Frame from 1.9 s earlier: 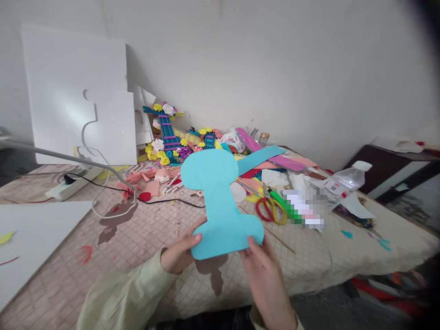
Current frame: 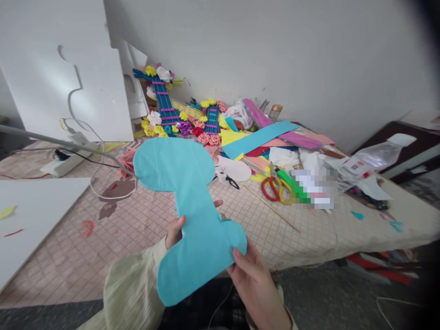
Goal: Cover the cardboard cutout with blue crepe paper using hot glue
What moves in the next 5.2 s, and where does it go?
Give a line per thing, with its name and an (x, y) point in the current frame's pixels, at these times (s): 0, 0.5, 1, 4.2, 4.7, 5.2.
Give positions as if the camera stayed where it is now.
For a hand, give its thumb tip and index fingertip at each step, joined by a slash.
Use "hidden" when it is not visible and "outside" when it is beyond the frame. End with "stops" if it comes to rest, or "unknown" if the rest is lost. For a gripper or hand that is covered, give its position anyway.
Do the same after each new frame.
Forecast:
blue paper-covered cardboard cutout: (194, 205) (192, 206) (192, 207) (184, 216) stops
red and yellow scissors: (276, 186) (276, 186) (276, 186) (291, 244) (250, 254) (262, 246)
right hand: (234, 247)/(230, 224) (236, 248)/(230, 224) (232, 253)/(229, 227) (283, 258)/(287, 237) (238, 264)/(243, 259) (236, 248)/(244, 241)

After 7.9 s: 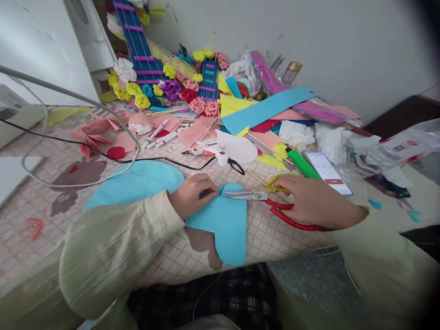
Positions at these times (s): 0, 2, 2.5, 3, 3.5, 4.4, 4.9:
red and yellow scissors: hidden (263, 201) (263, 202) (261, 203) (264, 202) (307, 222) (292, 216)
left hand: (217, 192)/(218, 195) (216, 191)/(216, 195) (216, 191)/(216, 195) (217, 191)/(216, 195) (212, 182)/(212, 187) unknown

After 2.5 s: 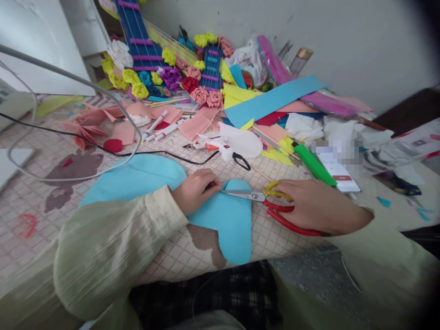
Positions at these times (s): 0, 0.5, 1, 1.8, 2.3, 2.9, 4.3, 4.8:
blue paper-covered cardboard cutout: (172, 179) (172, 179) (172, 179) (172, 179) (172, 179) (172, 179) (192, 218) (191, 233)
red and yellow scissors: (268, 199) (266, 200) (269, 199) (314, 220) (299, 214) (314, 206) (352, 202) (352, 202)
left hand: (220, 187)/(219, 191) (220, 187)/(219, 192) (216, 178)/(216, 183) unknown
right hand: (270, 205)/(279, 200) (267, 207)/(276, 202) (270, 207)/(279, 199) (308, 234)/(313, 225) (301, 220)/(303, 221) (320, 209)/(317, 208) (308, 212)/(293, 188) outside

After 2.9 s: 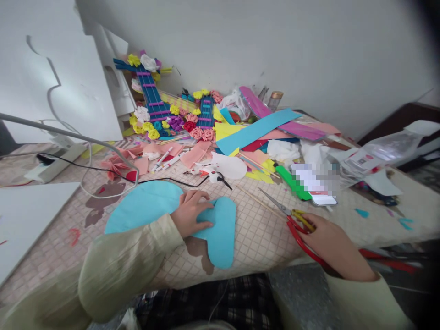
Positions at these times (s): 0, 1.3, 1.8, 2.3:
blue paper-covered cardboard cutout: (170, 204) (185, 228) (177, 229) (148, 240)
red and yellow scissors: (292, 218) (290, 209) stops
left hand: (213, 225)/(214, 209) (163, 244)/(172, 219) unknown
right hand: (293, 220)/(294, 220) (259, 218)/(255, 202) (326, 207)/(322, 188) (254, 225)/(247, 213)

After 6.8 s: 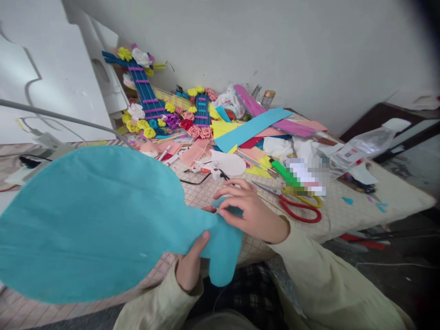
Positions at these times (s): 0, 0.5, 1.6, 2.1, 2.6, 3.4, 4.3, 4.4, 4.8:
blue paper-covered cardboard cutout: (144, 225) (140, 233) (100, 269) (96, 270) (89, 270) (161, 233) (198, 216) (198, 215) (195, 217)
white hot glue gun: (210, 169) (210, 169) (210, 169) (206, 171) (236, 165) (248, 155) (214, 162) (215, 162) (212, 165)
left hand: (208, 228)/(204, 212) (207, 234)/(203, 217) (176, 269)/(171, 260) (169, 260)/(166, 249) (168, 258)/(166, 241) (189, 170)/(192, 160) (181, 181)/(191, 177) (180, 182)/(189, 179) (185, 174)/(183, 169)
right hand: (221, 210)/(222, 218) (222, 210)/(225, 217) (221, 162)/(229, 180) (208, 166)/(213, 176) (234, 156)/(237, 160) (235, 154)/(235, 158) (199, 169)/(201, 167) (201, 168)/(203, 167) (199, 171)/(203, 171)

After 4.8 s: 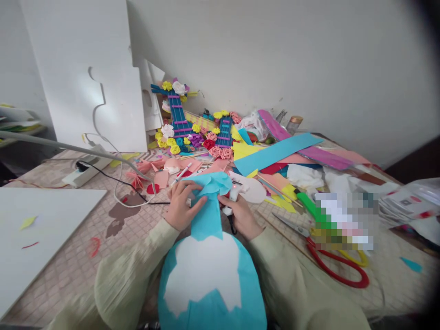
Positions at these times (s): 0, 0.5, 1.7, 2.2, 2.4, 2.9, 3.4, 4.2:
blue paper-covered cardboard cutout: (208, 247) (206, 252) (197, 254) (198, 253) (198, 253) (199, 254) (199, 254) (188, 247)
left hand: (204, 198)/(202, 191) (197, 192)/(196, 193) (197, 194)/(185, 183) (200, 193)/(187, 181) (201, 193)/(189, 181) (199, 195)/(186, 178) (198, 206)/(210, 202) (200, 199)/(205, 196)
right hand: (218, 197)/(222, 196) (217, 198)/(220, 198) (215, 203)/(218, 199) (215, 202)/(217, 199) (215, 203)/(218, 202) (217, 203)/(219, 204) (217, 202)/(217, 202) (221, 199)/(222, 199)

